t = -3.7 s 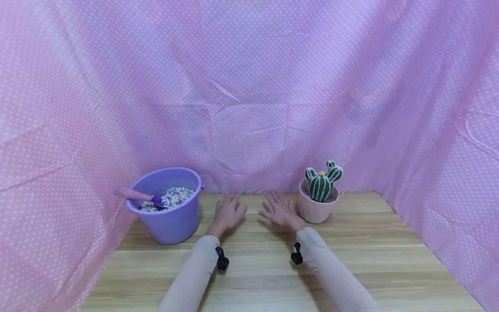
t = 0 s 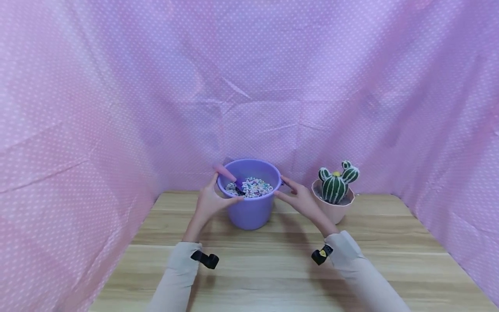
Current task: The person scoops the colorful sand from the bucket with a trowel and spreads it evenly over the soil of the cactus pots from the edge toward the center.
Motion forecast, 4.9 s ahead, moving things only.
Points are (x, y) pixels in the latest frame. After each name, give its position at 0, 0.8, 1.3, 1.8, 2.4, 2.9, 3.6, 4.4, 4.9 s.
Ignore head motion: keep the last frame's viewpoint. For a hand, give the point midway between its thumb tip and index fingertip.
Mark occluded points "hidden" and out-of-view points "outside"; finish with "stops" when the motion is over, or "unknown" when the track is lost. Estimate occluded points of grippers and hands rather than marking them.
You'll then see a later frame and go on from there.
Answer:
left hand: (226, 184) (227, 184) (230, 184) (222, 174) (228, 175) (232, 184) (232, 182) (232, 175) (233, 175)

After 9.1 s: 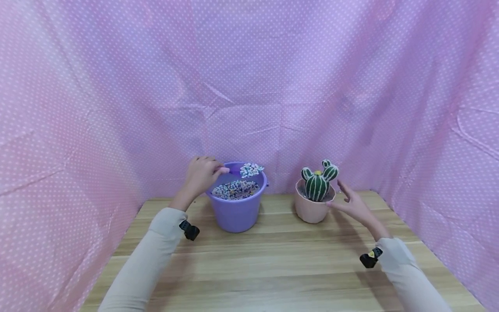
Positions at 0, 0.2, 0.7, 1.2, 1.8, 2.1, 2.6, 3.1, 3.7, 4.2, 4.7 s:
purple trowel with pink handle: (230, 170) (238, 170) (259, 172) (274, 179) (281, 183) (282, 185) stops
left hand: (223, 170) (232, 170) (254, 171) (269, 178) (276, 181) (277, 184) (278, 185) stops
right hand: (335, 192) (329, 194) (326, 194) (324, 193) (325, 194) (325, 194) (323, 194) stops

